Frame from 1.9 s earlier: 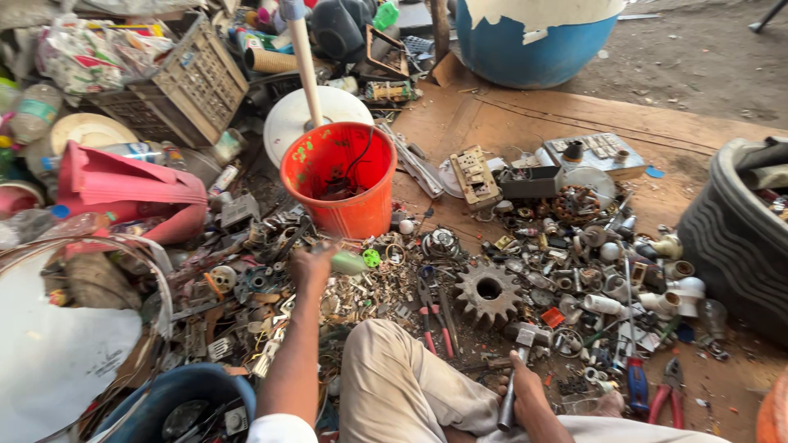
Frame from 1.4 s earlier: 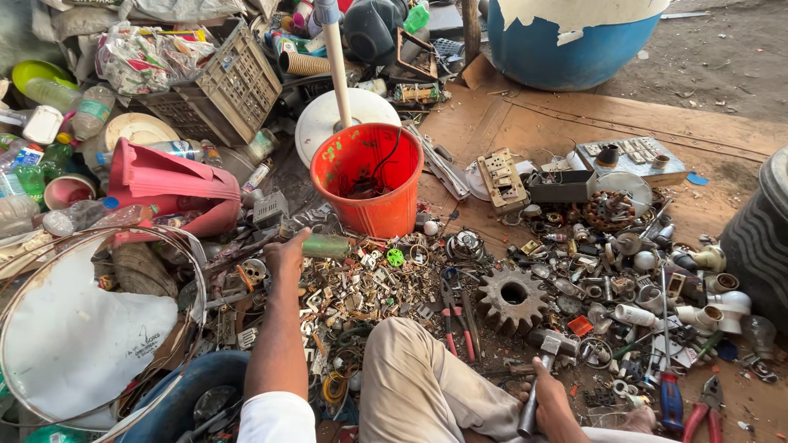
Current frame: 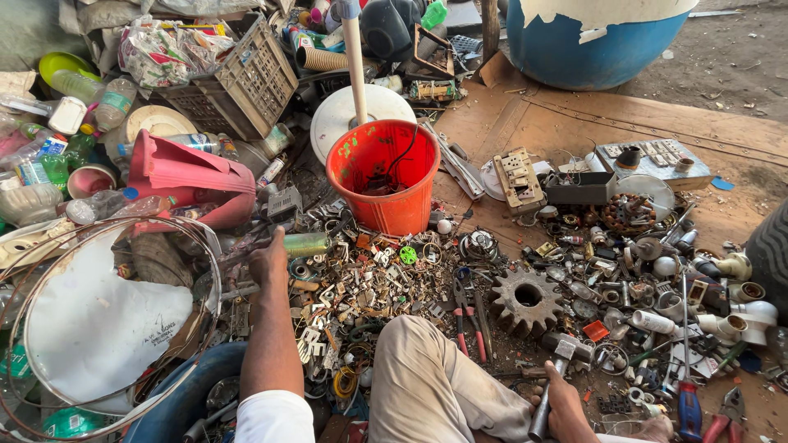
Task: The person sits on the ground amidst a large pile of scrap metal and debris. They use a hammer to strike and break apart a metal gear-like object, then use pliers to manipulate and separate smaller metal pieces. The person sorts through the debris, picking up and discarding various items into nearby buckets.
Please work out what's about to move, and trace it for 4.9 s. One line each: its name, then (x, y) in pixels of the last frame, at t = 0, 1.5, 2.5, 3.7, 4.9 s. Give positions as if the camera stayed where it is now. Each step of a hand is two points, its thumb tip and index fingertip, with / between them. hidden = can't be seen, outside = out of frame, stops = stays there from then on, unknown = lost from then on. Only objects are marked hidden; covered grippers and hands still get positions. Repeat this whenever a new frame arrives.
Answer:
metal hammer: (555, 375) (552, 379) (541, 384) (556, 382) (613, 348)
white plastic socket piece: (653, 322) (653, 322) (653, 322) (510, 311) (494, 290)
left hand: (281, 227)/(255, 261) (412, 368)/(406, 346) (599, 329)/(592, 312) (505, 322)/(498, 305) (492, 301)/(482, 289)
right hand: (549, 362)/(543, 380) (547, 363)/(541, 381) (532, 372)/(528, 386) (545, 365)/(544, 383) (592, 349)/(590, 359)

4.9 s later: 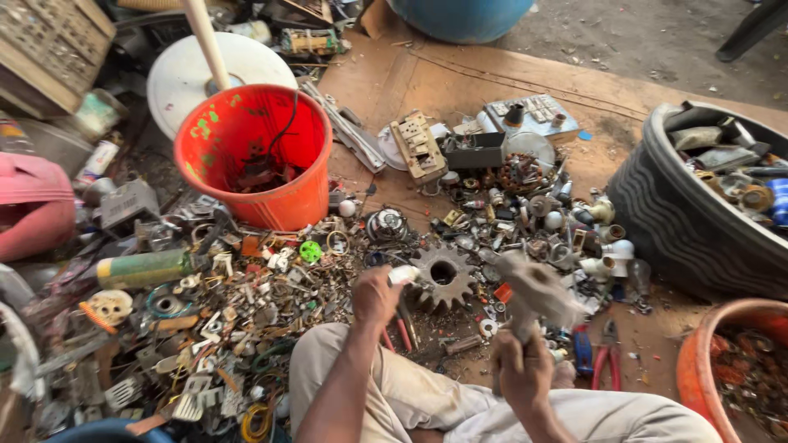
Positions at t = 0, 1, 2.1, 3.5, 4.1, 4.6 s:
metal hammer: (523, 322) (461, 319) (464, 319) (459, 319) (458, 316) (460, 312)
white plastic socket piece: (403, 274) (270, 239) (279, 234) (248, 236) stops
left hand: (403, 285)/(390, 275) (327, 312)/(315, 309) (295, 254)/(282, 242) (233, 243)/(229, 243) (309, 260)/(292, 246) (359, 287)/(348, 265)
right hand: (505, 328)/(504, 336) (451, 328)/(455, 347) (455, 323)/(457, 343) (453, 324)/(451, 340) stops

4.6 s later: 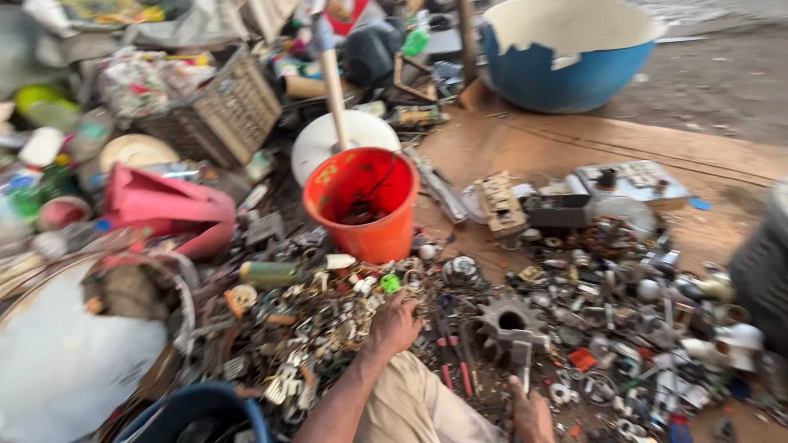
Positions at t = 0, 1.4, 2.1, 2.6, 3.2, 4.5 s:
metal hammer: (522, 372) (521, 375) (520, 377) (541, 368) (606, 371) (585, 381)
white plastic socket piece: (340, 261) (345, 263) (453, 313) (490, 333) (487, 331) (485, 327)
left hand: (422, 323)/(415, 302) (333, 264)/(330, 257) (450, 328)/(440, 315) (486, 347)/(475, 345) (486, 346)/(478, 341) (479, 345)/(475, 328)
right hand: (513, 378)/(509, 399) (514, 379)/(511, 397) (514, 378)/(512, 402) (526, 373)/(536, 382) (560, 360)/(553, 355) (550, 363)/(544, 360)

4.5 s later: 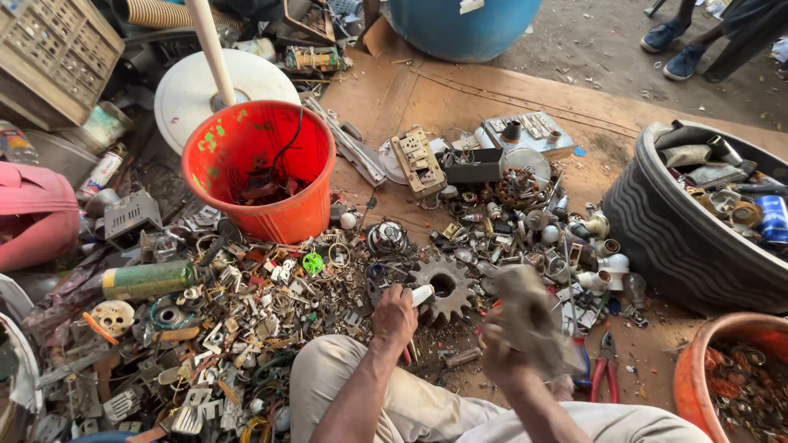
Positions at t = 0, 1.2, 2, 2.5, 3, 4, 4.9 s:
metal hammer: (523, 335) (492, 328) (457, 371) (438, 361) (450, 371) (471, 390) (471, 390)
white plastic socket piece: (420, 294) (407, 290) (457, 277) hidden hidden hidden hidden
small metal fitting: hidden hidden hidden hidden hidden (540, 216) (518, 289)
left hand: (413, 311)/(407, 295) (412, 303)/(404, 288) (463, 291)/(447, 283) (558, 220)/(546, 188) (411, 280)/(395, 262) (421, 260)/(406, 248) (435, 264)/(434, 259)
right hand: (491, 323)/(484, 320) (487, 336)/(485, 349) (452, 385)/(455, 391) (447, 383)/(458, 381) (449, 380)/(471, 380) (526, 236)/(524, 238) (518, 312)/(523, 309)

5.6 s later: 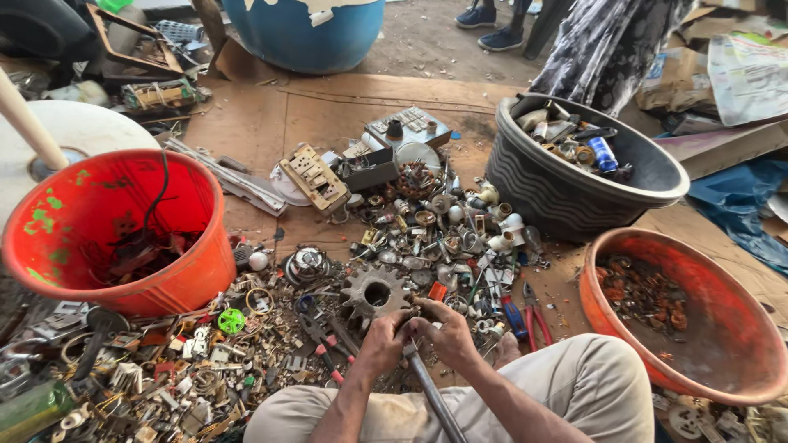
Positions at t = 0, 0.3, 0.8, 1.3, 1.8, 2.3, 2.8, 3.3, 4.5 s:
left hand: (414, 321)/(416, 319) (417, 319)/(419, 327) (409, 322)/(410, 335) (409, 317)/(406, 329) (408, 315)/(406, 326) (407, 312)/(409, 319) (408, 316)/(404, 321) (400, 303)/(402, 319) (402, 320)/(402, 307)
right hand: (413, 322)/(417, 297) (425, 317)/(421, 300) (429, 312)/(421, 317) (423, 315)/(411, 316) (425, 315)/(418, 317) (427, 305)/(413, 315) (418, 314)/(414, 317) (444, 308)/(432, 310) (409, 319)/(406, 315)

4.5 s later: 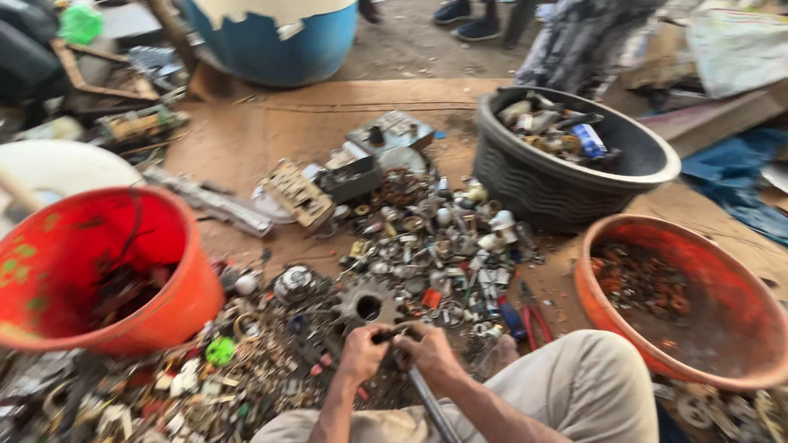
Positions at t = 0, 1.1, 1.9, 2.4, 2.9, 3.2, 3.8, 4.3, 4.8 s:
metal hammer: (422, 389) (422, 389) (422, 389) (422, 389) (422, 389) (422, 389) (422, 389) (415, 384) (423, 361)
small metal fitting: (388, 333) (340, 311) (334, 304) (334, 301) (332, 304) (330, 302) (390, 312) (363, 311) (350, 304)
round beige disc part: hidden hidden (421, 234) (448, 263) (397, 281) hidden hidden hidden hidden
left hand: (391, 339)/(391, 325) (350, 306)/(341, 303) (344, 299)/(337, 298) (344, 299)/(341, 299) (341, 299)/(335, 298) (339, 297)/(336, 298) (393, 320)/(394, 307) (362, 316)/(356, 306) (350, 314)/(343, 304)
right hand: (397, 339)/(394, 335) (431, 331)/(434, 318) (430, 238)/(421, 235) (458, 270)/(452, 265) (391, 282)/(389, 275) (416, 252)/(413, 251) (410, 316)/(408, 303) (407, 391)/(415, 379) (410, 379)/(417, 379)

